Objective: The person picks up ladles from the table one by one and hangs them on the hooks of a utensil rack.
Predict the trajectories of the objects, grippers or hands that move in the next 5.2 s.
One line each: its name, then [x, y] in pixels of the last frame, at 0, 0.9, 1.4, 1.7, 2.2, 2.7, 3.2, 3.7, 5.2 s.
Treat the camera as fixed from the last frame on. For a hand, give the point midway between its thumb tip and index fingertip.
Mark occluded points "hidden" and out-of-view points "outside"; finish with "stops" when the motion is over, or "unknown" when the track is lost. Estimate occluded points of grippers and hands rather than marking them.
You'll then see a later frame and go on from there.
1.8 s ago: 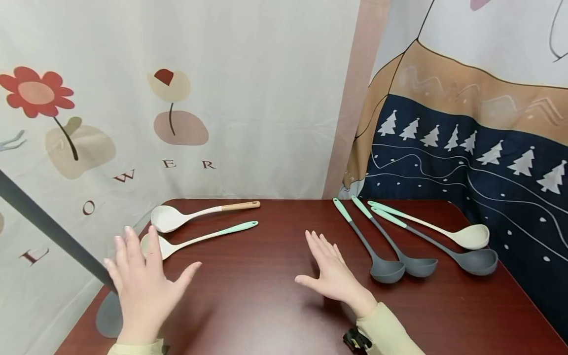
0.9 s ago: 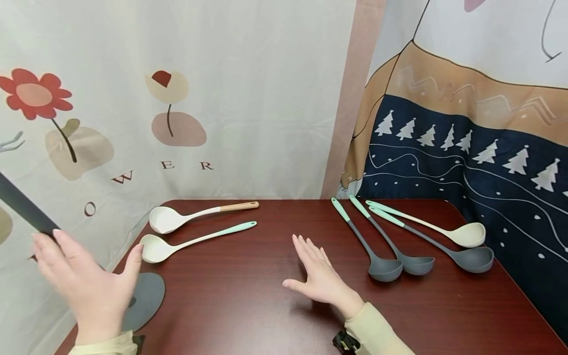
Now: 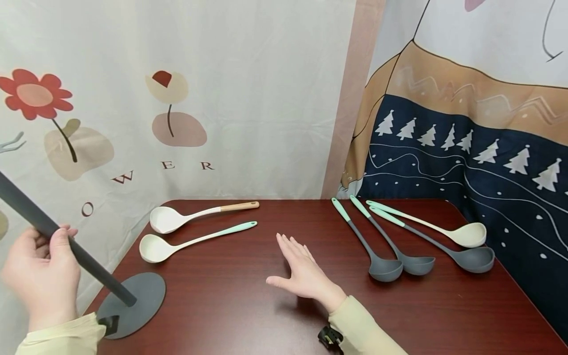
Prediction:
gray utensil rack with hooks: [53, 231] [60, 222] [104, 198] [122, 195] [146, 189] [170, 187] [188, 183] [215, 176] [298, 171]
left hand: [51, 223] [64, 217] [108, 200] [126, 193] [150, 187] [172, 185] [191, 182] [217, 175] [297, 156]
right hand: [264, 257] [265, 242] unknown

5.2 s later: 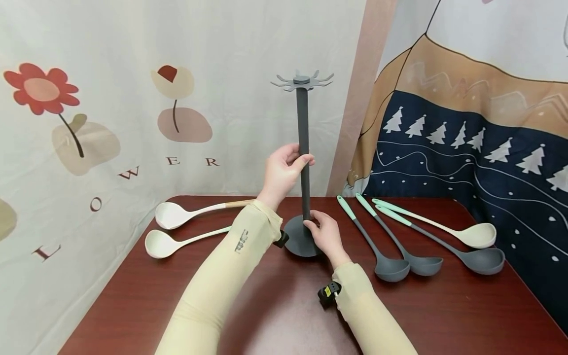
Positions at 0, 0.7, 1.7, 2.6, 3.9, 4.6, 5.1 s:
gray utensil rack with hooks: [304, 169] [313, 172] stops
left hand: [304, 153] [313, 157] [316, 162] stops
right hand: [297, 218] [301, 220] [306, 223] [317, 203] [338, 209] [344, 221] [348, 226]

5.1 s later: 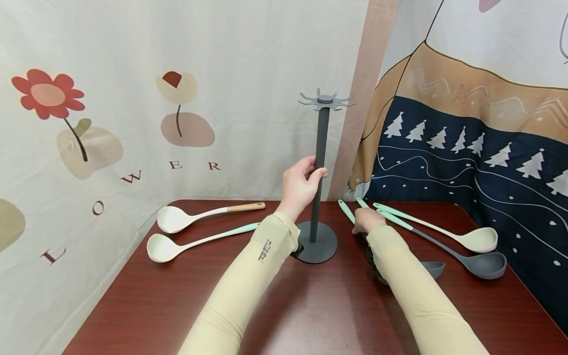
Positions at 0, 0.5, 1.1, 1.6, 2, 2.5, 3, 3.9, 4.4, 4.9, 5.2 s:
gray ladle with mint handle: [364, 237] [364, 237] [364, 238] [362, 236] [359, 232] [358, 228] [357, 219] [357, 201] [359, 182] [361, 168] [360, 162]
right hand: [349, 230] [352, 231] [351, 231] [348, 226] [343, 220] [344, 215] [346, 207] [349, 191] [353, 177] [354, 164] [352, 159]

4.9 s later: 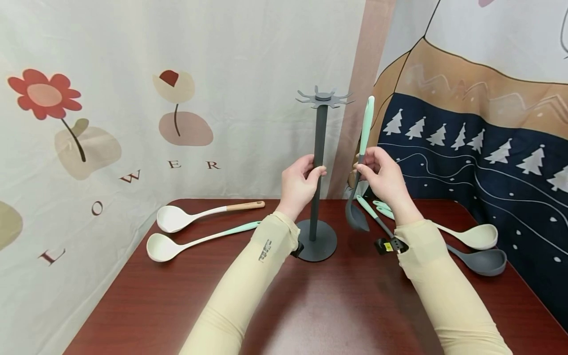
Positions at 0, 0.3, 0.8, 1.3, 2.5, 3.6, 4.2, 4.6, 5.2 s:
gray ladle with mint handle: [359, 166] [359, 161] [356, 155] [350, 156] [342, 160] [336, 158] stops
right hand: [353, 162] [351, 157] [348, 150] [343, 152] [334, 157] [338, 166] [341, 179] [345, 188] [351, 198]

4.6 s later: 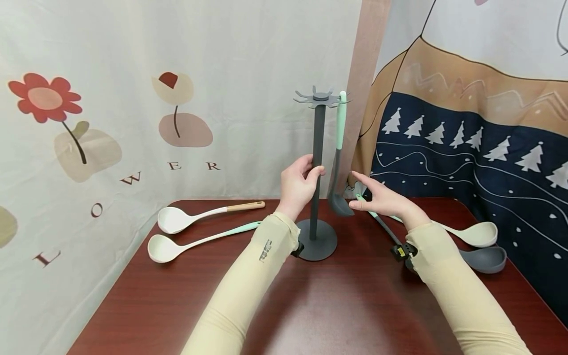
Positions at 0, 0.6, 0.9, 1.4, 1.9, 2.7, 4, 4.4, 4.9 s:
right hand: [344, 188] [350, 197] [351, 201] [355, 208] [359, 210] [363, 214] [374, 228] stops

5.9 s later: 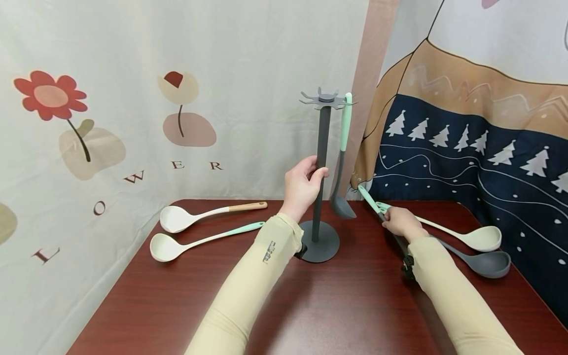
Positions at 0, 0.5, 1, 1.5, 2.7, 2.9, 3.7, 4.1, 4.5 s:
gray ladle with mint handle: [397, 237] [396, 234] [395, 230] [392, 223] [379, 201] [377, 196] [373, 180] [370, 173] [364, 168]
right hand: [380, 224] [379, 220] [379, 216] [379, 210] [371, 195] [369, 191] [366, 179] [361, 172] [356, 170]

